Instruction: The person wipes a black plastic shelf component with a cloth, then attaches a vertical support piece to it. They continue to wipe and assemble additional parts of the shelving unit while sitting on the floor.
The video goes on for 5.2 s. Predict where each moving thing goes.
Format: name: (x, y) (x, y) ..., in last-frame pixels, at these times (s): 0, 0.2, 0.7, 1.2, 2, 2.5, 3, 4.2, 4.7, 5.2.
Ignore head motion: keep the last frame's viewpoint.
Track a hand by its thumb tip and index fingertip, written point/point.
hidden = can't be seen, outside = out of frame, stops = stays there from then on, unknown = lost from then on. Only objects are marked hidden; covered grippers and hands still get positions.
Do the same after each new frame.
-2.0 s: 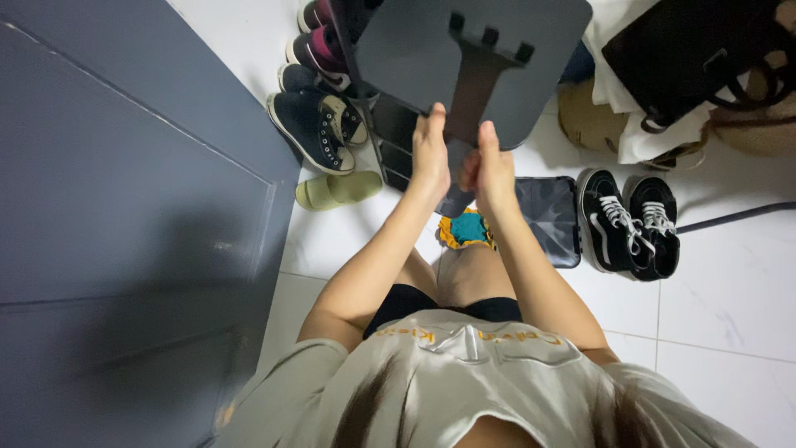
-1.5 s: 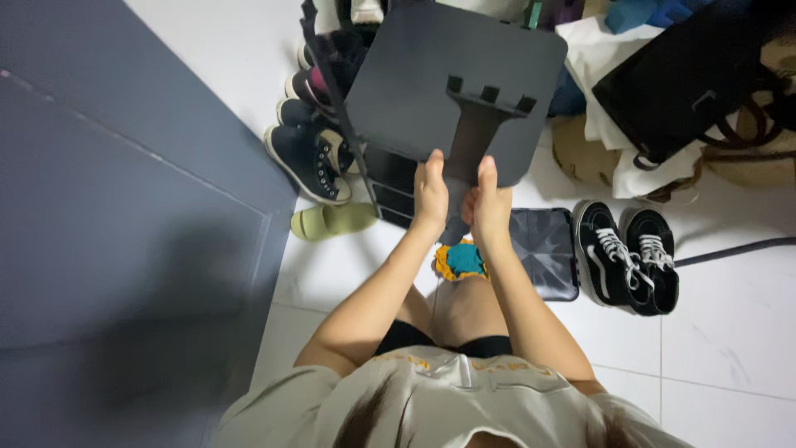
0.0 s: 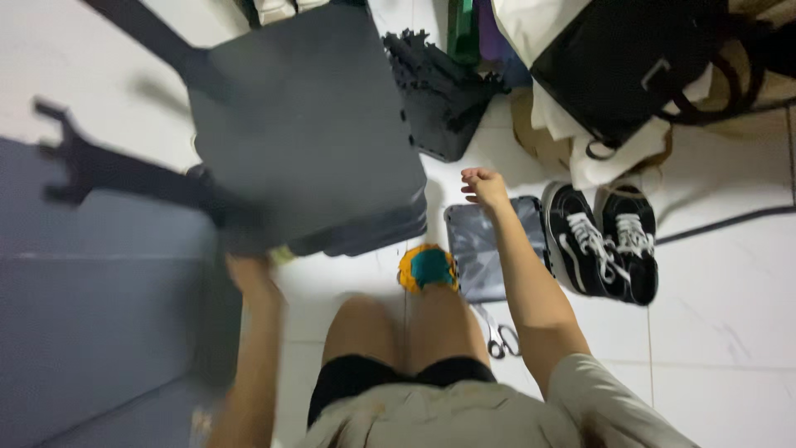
black plastic shelving unit: (305, 131) (314, 156) stops
black pronged support piece: hidden hidden hidden hidden (479, 218) (421, 265) (401, 264) (435, 344) (439, 300) (472, 284)
orange and teal cloth: (428, 269) (428, 269) (428, 269) (428, 269) (428, 269) hidden hidden (453, 259) (516, 248) (496, 247)
left hand: (250, 235)/(242, 231) (356, 287)/(358, 280) (407, 272)/(418, 264) (410, 253)/(424, 244) (447, 242)/(445, 211) (401, 281)/(429, 238) (379, 266)/(418, 235) (438, 349)/(450, 284) (438, 323)/(428, 277) (456, 338)/(471, 274)
right hand: (466, 179)/(462, 176) (446, 167)/(443, 149) (442, 150)/(437, 124) (432, 168)/(429, 163) (481, 257)/(485, 251) (425, 267)/(427, 247) (410, 261)/(409, 250) (426, 285)/(429, 271) (538, 246)/(509, 221) (479, 291)/(497, 228)

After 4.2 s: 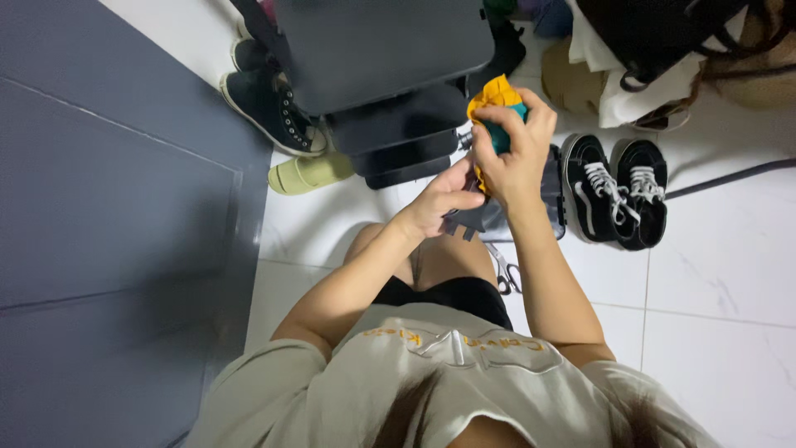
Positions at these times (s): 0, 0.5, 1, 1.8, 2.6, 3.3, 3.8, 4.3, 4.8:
black plastic shelving unit: (383, 50) (383, 50) (383, 50) (383, 50) outside outside outside outside (390, 32)
black pronged support piece: (473, 199) (482, 155) (530, 108) (503, 103) outside outside outside outside (480, 42)
orange and teal cloth: (498, 122) (550, 128) (542, 101) (527, 181) (478, 185) stops
left hand: (478, 197)/(491, 148) (480, 176)/(474, 136) (510, 156)/(526, 109) (450, 156)/(454, 133) (485, 54)/outside (485, 53)/outside (487, 62)/outside (441, 72)/(464, 26) (389, 136)/(427, 98)
right hand: (476, 134)/(483, 114) (580, 102)/(552, 90) (541, 102)/(558, 59) (534, 169)/(551, 151) outside outside outside outside (460, 90)/(464, 68)

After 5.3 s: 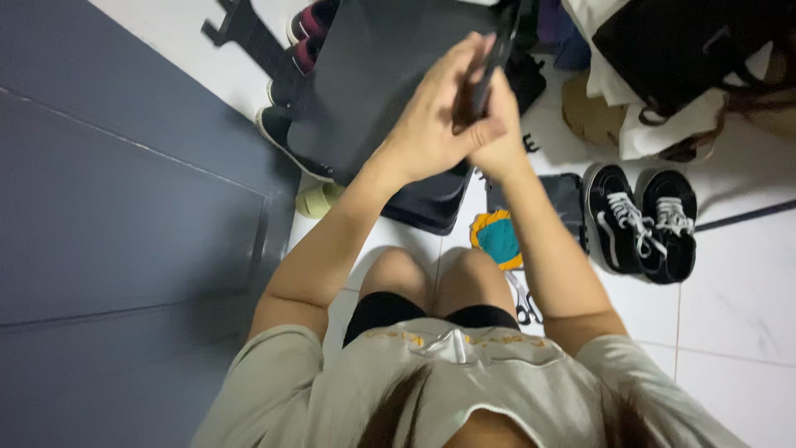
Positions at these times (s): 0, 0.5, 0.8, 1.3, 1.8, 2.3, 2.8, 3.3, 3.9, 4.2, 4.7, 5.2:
black plastic shelving unit: (398, 93) (373, 85) (371, 67) (366, 56) (394, 77) (379, 99) (375, 96) (369, 101) (356, 97) (351, 95) (354, 99) (359, 100)
black pronged support piece: (485, 75) (436, 118) (455, 125) (474, 123) (501, 66) (461, 93) (442, 102) (425, 102) (407, 95) (403, 92) (406, 91) (409, 99)
left hand: (501, 124)/(482, 47) (469, 108)/(465, 103) (477, 106)/(467, 96) (487, 118)/(484, 96) (363, 185)/(338, 171) (392, 154)/(367, 143) (427, 166)/(412, 144) (428, 150)/(435, 125) (415, 144)/(423, 125) (413, 143)/(422, 123) (413, 143)/(420, 124) (417, 156)/(415, 153)
right hand: (448, 114)/(467, 83) (433, 127)/(437, 109) (428, 134)/(438, 117) (414, 140)/(431, 122) (445, 110)/(473, 70) (467, 156)/(479, 111) (429, 163)/(434, 131) (424, 163)/(433, 131) (412, 161)/(425, 129) (409, 161)/(424, 128) (410, 161)/(424, 129) (415, 161)/(423, 139)

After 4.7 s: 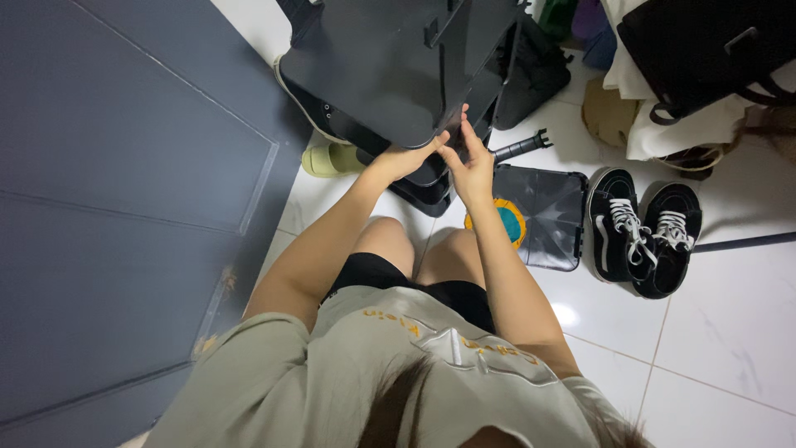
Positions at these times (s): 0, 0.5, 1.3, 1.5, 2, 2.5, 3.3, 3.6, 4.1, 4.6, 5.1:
black plastic shelving unit: (392, 68) (397, 70) (390, 74) (390, 76) (390, 78) (390, 82) (391, 86) (392, 88) (400, 81) (421, 72) (420, 79)
black pronged support piece: (451, 68) (452, 78) (452, 80) (452, 83) (454, 80) (456, 82) (466, 82) (468, 83) (489, 76) (519, 92) (489, 157)
left hand: (448, 134)/(460, 112) (449, 146)/(447, 142) (450, 147)/(448, 141) (450, 147)/(449, 140) (450, 148)/(445, 140) (449, 149)/(447, 143) (449, 155)/(445, 153) (449, 156)/(447, 148) (454, 156)/(452, 152) (463, 169)/(457, 162) unknown
right hand: (440, 149)/(462, 116) (445, 150)/(458, 127) (444, 150)/(455, 126) (442, 152)/(454, 127) (443, 152)/(454, 126) (442, 155)/(455, 130) (442, 160)/(456, 132) (441, 162)/(458, 131) (447, 162)/(464, 131) (515, 147)/(520, 119) (516, 121)/(526, 98)

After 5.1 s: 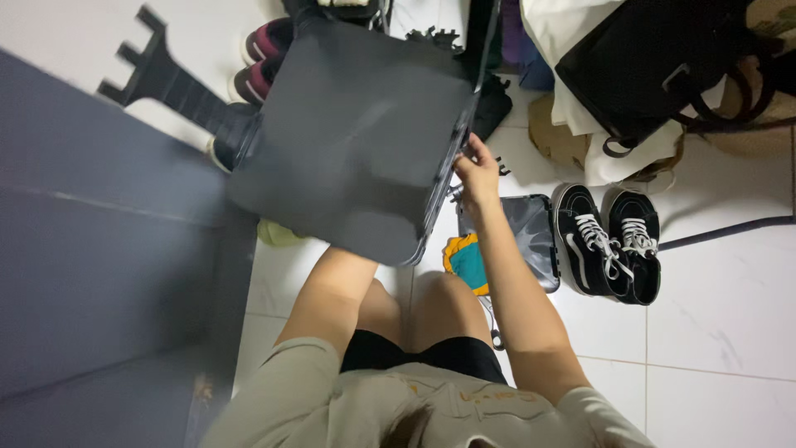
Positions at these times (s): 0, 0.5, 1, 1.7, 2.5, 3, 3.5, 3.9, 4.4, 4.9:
black plastic shelving unit: (354, 139) (346, 141) (341, 139) (334, 142) (339, 144) (349, 146) (355, 142) (352, 131) (347, 149) (358, 128)
black pronged support piece: (442, 193) (415, 207) (410, 205) (388, 217) (410, 206) (435, 194) (455, 176) (453, 164) (438, 205) (447, 156)
right hand: (457, 157)/(462, 133) (456, 154)/(466, 133) (453, 153)/(464, 133) (447, 155)/(457, 138) (451, 143)/(456, 125) (455, 141)/(453, 126) (457, 152)/(457, 139) (449, 99)/(459, 67) (452, 106)/(450, 111) (461, 138)/(467, 109)

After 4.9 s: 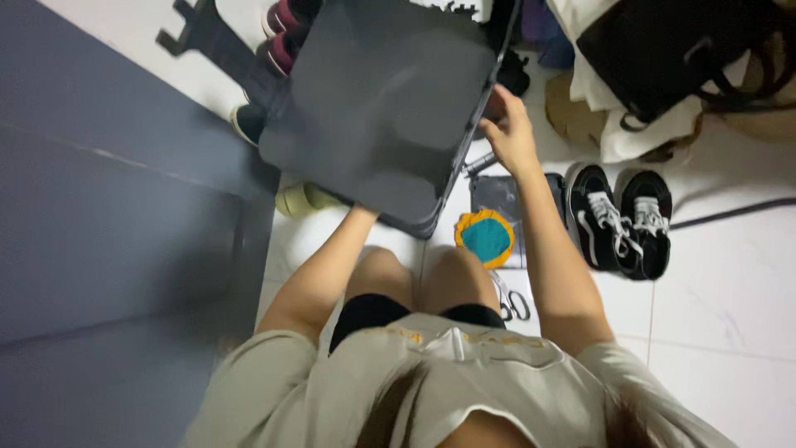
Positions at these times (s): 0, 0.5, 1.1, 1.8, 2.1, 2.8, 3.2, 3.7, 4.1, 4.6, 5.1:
black plastic shelving unit: (379, 106) (363, 140) (371, 126) (386, 113) (389, 104) (394, 75) (407, 83) (405, 103) (377, 100) stops
black pronged support piece: (466, 137) (447, 133) (452, 119) (474, 102) (484, 87) (505, 58) (526, 49) (515, 71) (499, 65) (480, 57) (480, 57)
orange and teal cloth: (485, 239) (485, 239) (485, 239) (485, 239) (485, 239) (485, 239) (485, 239) (485, 239) (484, 221) (491, 235) (507, 235)
right hand: (481, 118)/(488, 90) (441, 198)/(445, 173) (442, 192)/(445, 168) (455, 163)/(448, 158) (457, 148)/(455, 146) (443, 156)/(446, 147) (473, 149)/(469, 148) (469, 159)/(472, 153) (474, 222)/(479, 216) (509, 250)/(513, 266) (512, 242)/(506, 251)

